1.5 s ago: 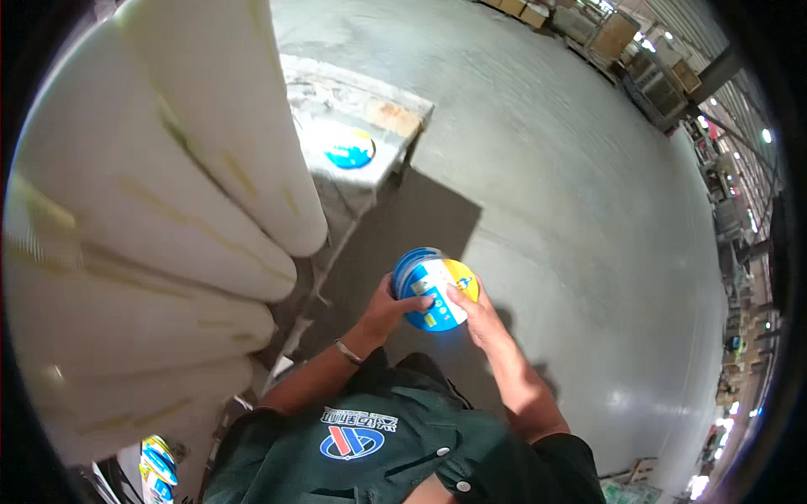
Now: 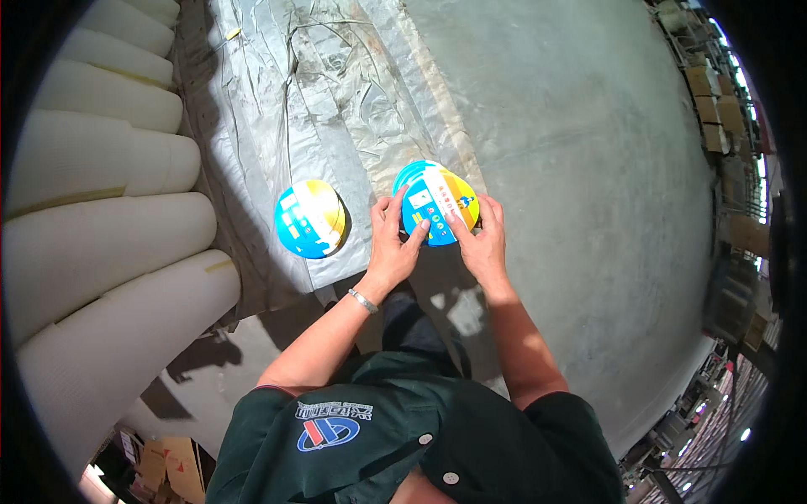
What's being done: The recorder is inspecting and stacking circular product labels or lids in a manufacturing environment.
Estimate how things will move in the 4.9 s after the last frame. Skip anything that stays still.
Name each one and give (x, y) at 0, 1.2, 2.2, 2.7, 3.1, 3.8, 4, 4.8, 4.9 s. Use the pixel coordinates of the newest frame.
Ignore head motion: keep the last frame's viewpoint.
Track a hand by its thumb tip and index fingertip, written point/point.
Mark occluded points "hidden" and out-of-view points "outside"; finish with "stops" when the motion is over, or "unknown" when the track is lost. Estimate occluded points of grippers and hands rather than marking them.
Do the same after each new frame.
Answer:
batch of round blue-yellow labels: hidden (427, 236) (345, 382) (359, 325) (366, 309) (377, 297) (388, 291) (352, 291) (355, 307)
left hand: (421, 227)/(400, 190) (404, 217)/(392, 196) (341, 381)/(333, 351) (328, 291)/(337, 276) (335, 274)/(347, 259) (341, 267)/(350, 249) (356, 269)/(359, 252) (329, 276)/(322, 257) (336, 292)/(326, 270)
right hand: (448, 218)/(467, 193) (457, 243)/(469, 223) (378, 342)/(362, 339) (393, 290)/(363, 283) (384, 307)/(367, 308) (403, 291)/(384, 286) (425, 277)/(414, 275) (385, 271)/(394, 240) (369, 293)/(376, 264)

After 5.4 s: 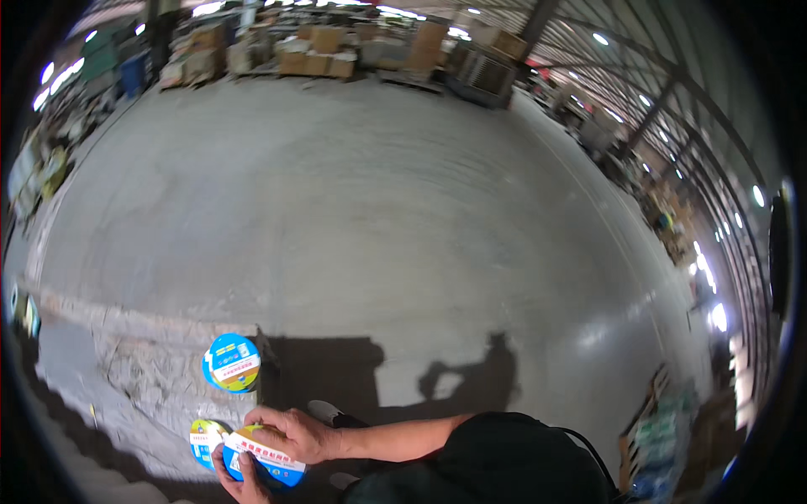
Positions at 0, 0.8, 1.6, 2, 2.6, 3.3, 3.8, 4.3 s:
batch of round blue-yellow labels: (264, 457) (407, 461) (361, 489) (327, 493) outside outside outside outside
left hand: (235, 450)/(216, 437) (389, 440)/(359, 429) (348, 481)/(318, 481) (313, 489)/(290, 492) outside outside outside outside
right hand: (250, 439)/(244, 427) (407, 432)/(402, 433) (345, 450)/(353, 460) (307, 454)/(315, 467) (278, 471)/(291, 489) (268, 503)/outside outside outside

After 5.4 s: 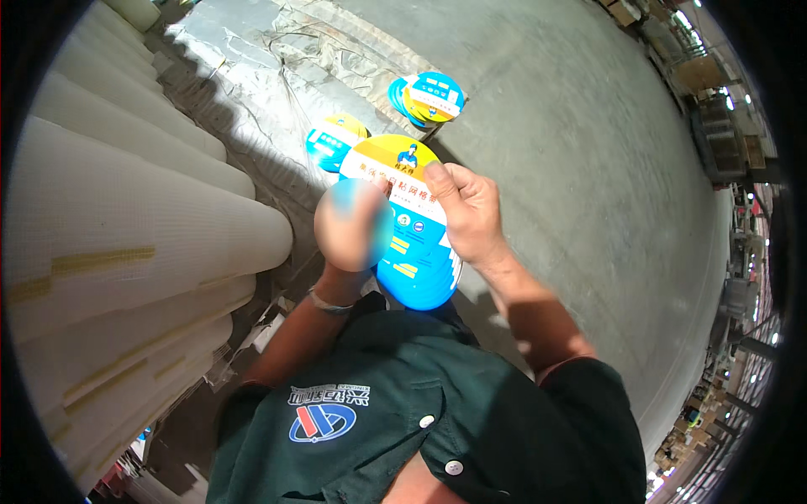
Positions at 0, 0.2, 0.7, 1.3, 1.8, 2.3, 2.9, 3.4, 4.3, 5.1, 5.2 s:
batch of round blue-yellow labels: (405, 220) (393, 222) (386, 181) (401, 130) (386, 118) (386, 127) (362, 144) (363, 138) (351, 139) (323, 132) (323, 131)
left hand: (374, 177)/(386, 168) (365, 174)/(378, 171) (360, 139)/(363, 142) (371, 92)/(373, 100) (356, 89)/(358, 98) (347, 110)/(360, 114) (327, 124)/(336, 130) (320, 119)/(334, 121) (314, 121)/(327, 124) (327, 141)/(296, 147) (328, 143)/(295, 147)
right hand: (426, 167)/(411, 191) (411, 164)/(395, 186) (399, 142)/(395, 157) (398, 91)/(386, 106) (382, 78)/(383, 99) (378, 94)/(379, 108) (357, 111)/(358, 129) (350, 102)/(346, 123) (339, 101)/(336, 126) (344, 126)/(346, 108) (345, 126)/(346, 107)

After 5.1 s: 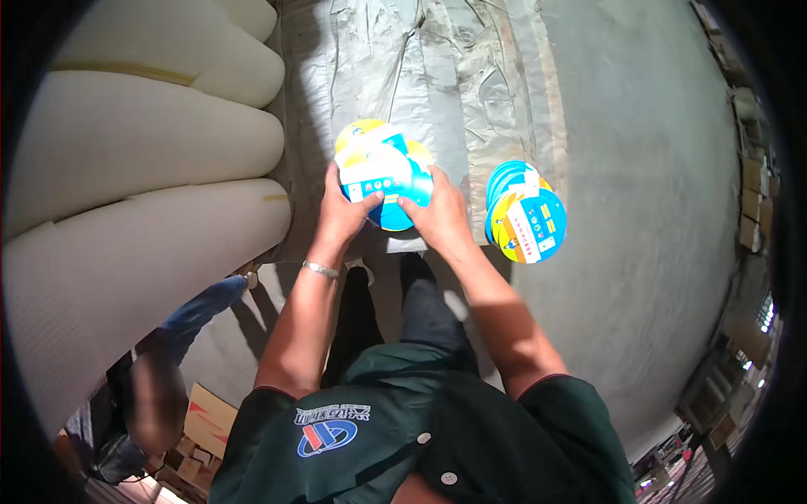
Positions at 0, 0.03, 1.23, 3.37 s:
batch of round blue-yellow labels: (382, 170) (384, 169) (368, 161) (368, 161)
batch of round blue-yellow labels: hidden hidden (508, 235) (366, 296)
left hand: (374, 192)/(341, 162) (374, 194)/(340, 162) (497, 224)/(485, 196) (348, 260)/(337, 243)
right hand: (402, 199)/(426, 170) (403, 200)/(427, 170) (529, 234)/(546, 213) (392, 237)/(366, 234)

